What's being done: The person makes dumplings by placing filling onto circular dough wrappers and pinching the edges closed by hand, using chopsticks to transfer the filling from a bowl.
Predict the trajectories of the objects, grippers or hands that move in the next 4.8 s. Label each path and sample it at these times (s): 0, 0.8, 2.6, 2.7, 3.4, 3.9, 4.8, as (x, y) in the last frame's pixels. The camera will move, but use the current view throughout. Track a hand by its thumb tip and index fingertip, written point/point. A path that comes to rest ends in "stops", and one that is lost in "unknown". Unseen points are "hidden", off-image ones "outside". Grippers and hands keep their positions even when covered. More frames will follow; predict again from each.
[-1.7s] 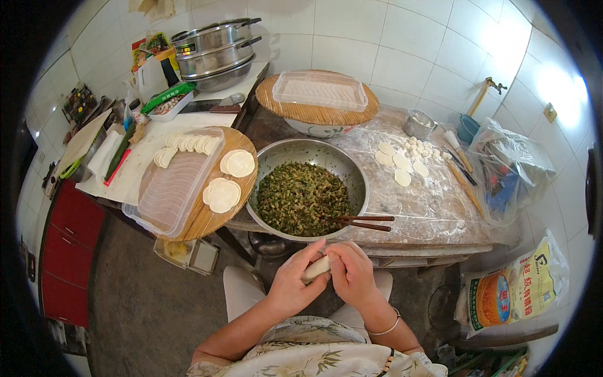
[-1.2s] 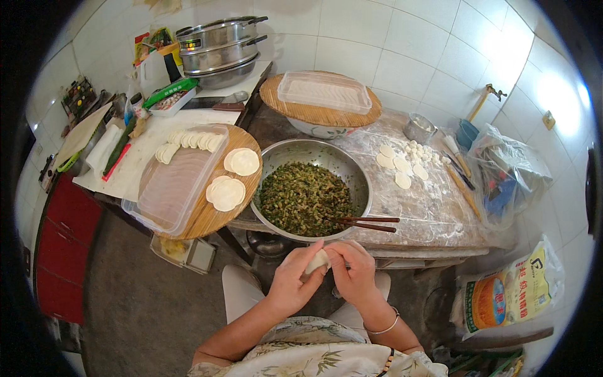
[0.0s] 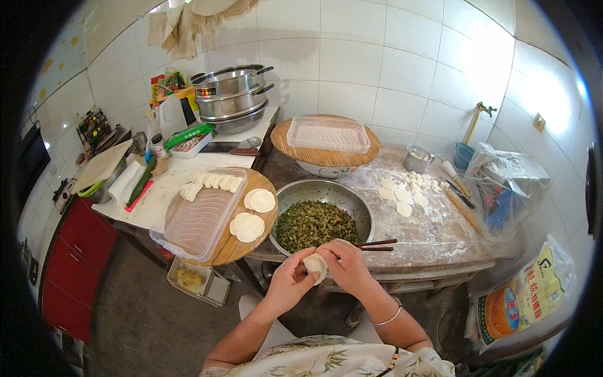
pleated dumpling: (316, 267) (319, 270) (326, 280) (325, 279) (315, 278) (307, 277) (202, 191)
left hand: (318, 275)/(314, 250) (322, 276)/(318, 253) (329, 286)/(329, 269) (328, 286)/(329, 269) (324, 282)/(325, 268) (318, 280)/(319, 269) (205, 196)/(203, 189)
right hand: (323, 254)/(323, 252) (329, 256)/(328, 253) (338, 270)/(337, 267) (338, 269)/(337, 267) (331, 271)/(330, 267) (324, 273)/(325, 271) (314, 250)/(312, 247)

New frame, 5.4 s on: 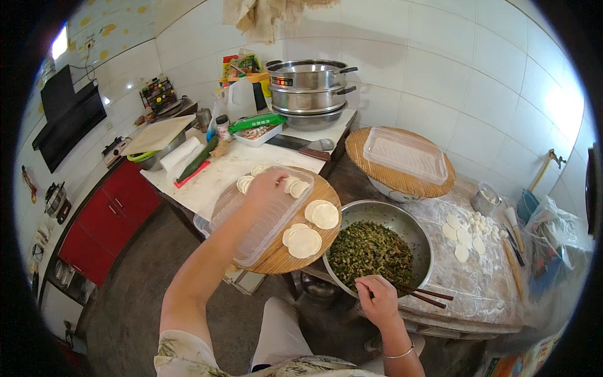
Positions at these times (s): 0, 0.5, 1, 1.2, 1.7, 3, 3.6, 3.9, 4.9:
dumpling wrapper: (325, 216) (324, 214) (335, 219) (343, 235) (345, 253) (358, 263) (362, 268) (365, 273) (357, 269)
pair of brown chopsticks: (422, 294) (422, 294) (421, 292) (423, 286) (435, 272) (381, 304) (416, 290) (417, 289) (416, 283)
left hand: (284, 184)/(286, 176) (313, 204)/(312, 204) (321, 205)/(329, 203) (329, 224)/(337, 220) (338, 249)/(342, 242) (331, 244)/(363, 248) (330, 245)/(369, 251) (334, 246)/(372, 254) (324, 246)/(362, 252)
right hand: (360, 284)/(361, 281) (369, 292)/(368, 290) (417, 291)/(418, 290) (419, 277)/(419, 277) (437, 266)/(433, 265) (388, 325)/(386, 317) (449, 286)/(439, 287) (448, 283)/(437, 285) (450, 280)/(439, 281)

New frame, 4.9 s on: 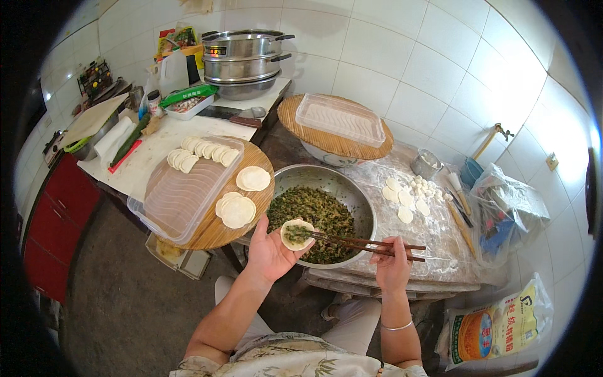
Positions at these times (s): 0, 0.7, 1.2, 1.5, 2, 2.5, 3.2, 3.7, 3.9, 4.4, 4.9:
dumpling wrapper: (298, 235) (297, 236) (315, 252) (327, 267) (326, 275) (325, 276) stops
pair of brown chopsticks: (363, 244) (384, 244) (377, 252) stops
left hand: (261, 214)/(302, 218) (261, 214)/(302, 219) (294, 233)/(323, 241) (331, 288)/(334, 257) (324, 287)/(329, 260) (325, 287)/(328, 261) (328, 288)/(330, 265) (329, 290)/(332, 268) (330, 291)/(334, 268) (327, 289)/(331, 269) (321, 285)/(328, 267)
right hand: (399, 240)/(388, 242) (404, 237)/(393, 240) (335, 278)/(338, 266) (327, 275)/(326, 262) (343, 279)/(339, 269) (347, 278)/(347, 272) (346, 279)/(350, 272) (345, 281)/(348, 275) (341, 283)/(346, 275) stops

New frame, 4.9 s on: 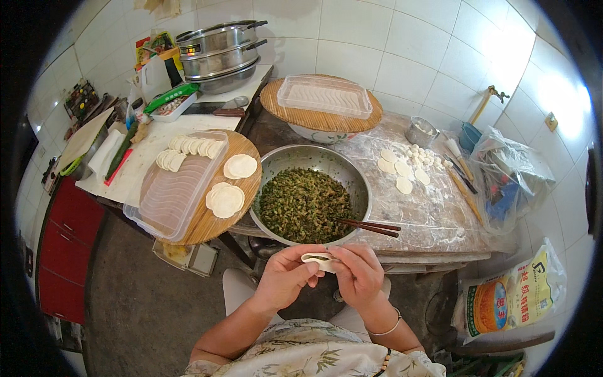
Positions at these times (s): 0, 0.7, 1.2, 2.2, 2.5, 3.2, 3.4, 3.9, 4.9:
dumpling wrapper: (318, 261) (315, 259) (316, 261) (320, 263) (320, 261) (316, 264) (313, 264) (311, 264) (300, 256)
left hand: (315, 267)/(321, 247) (318, 269)/(321, 246) (319, 270)/(319, 247) (320, 269)/(322, 246) (325, 274)/(321, 247) (320, 272)/(321, 245) (318, 273)/(316, 241) (316, 273)/(310, 237) (304, 262)/(300, 237)
right hand: (333, 259)/(336, 252) (331, 263)/(332, 251) (327, 260)/(329, 253) (328, 259)/(333, 255) (331, 256)/(332, 251) (327, 256)/(327, 251) (329, 255)/(329, 250) (325, 250)/(322, 247) (314, 245)/(313, 243)

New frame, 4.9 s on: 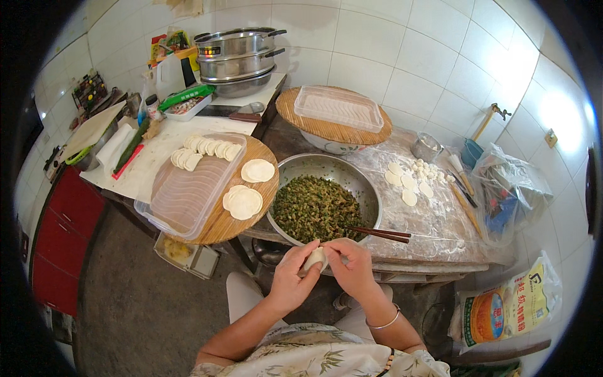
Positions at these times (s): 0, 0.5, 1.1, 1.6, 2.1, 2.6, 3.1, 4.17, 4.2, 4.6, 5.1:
dumpling wrapper: (316, 259) (321, 262) (325, 262) (325, 264) (321, 263) (322, 264) (319, 264) (315, 264) (315, 264) (314, 265) (295, 255)
left hand: (319, 265)/(316, 241) (321, 265)/(319, 246) (325, 271)/(322, 247) (324, 273)/(323, 246) (322, 272)/(321, 245) (324, 271)/(324, 249) (326, 271)/(325, 251) (323, 268)/(323, 251) (323, 268)/(323, 251) (324, 267)/(326, 255) (307, 255)/(307, 243)
right hand: (330, 249)/(328, 247) (330, 251)/(329, 247) (332, 249)/(332, 247) (332, 252)/(332, 251) (333, 252)/(331, 249) (334, 252)/(332, 249) (333, 253)/(333, 251) (333, 257)/(333, 256) (333, 257)/(333, 257) (332, 262)/(331, 260) (318, 250)/(316, 245)

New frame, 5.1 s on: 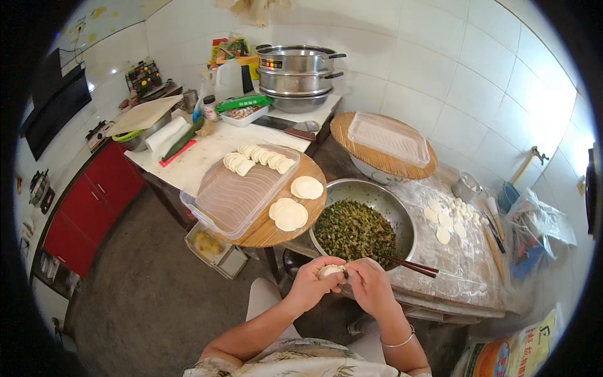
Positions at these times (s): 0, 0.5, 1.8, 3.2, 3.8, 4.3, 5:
dumpling wrapper: (331, 271) (255, 166) (256, 172) stops
dumpling wrapper: (308, 188) (308, 188) (310, 190) (341, 223) (341, 229) stops
pair of brown chopsticks: (413, 266) (413, 266) (413, 266) (415, 233) (420, 240) (375, 264) (424, 246)
left hand: (341, 273)/(343, 263) (259, 172)/(257, 161) (303, 181)/(308, 179) (324, 214)/(343, 213) (322, 219)/(341, 217) (319, 217)/(352, 223) (327, 223)/(344, 223)
right hand: (353, 271)/(352, 266) (373, 254)/(372, 250) (381, 280)/(381, 278) (416, 226)/(410, 228) (433, 241)/(422, 240) (380, 289)/(379, 281) (424, 241)/(417, 240)

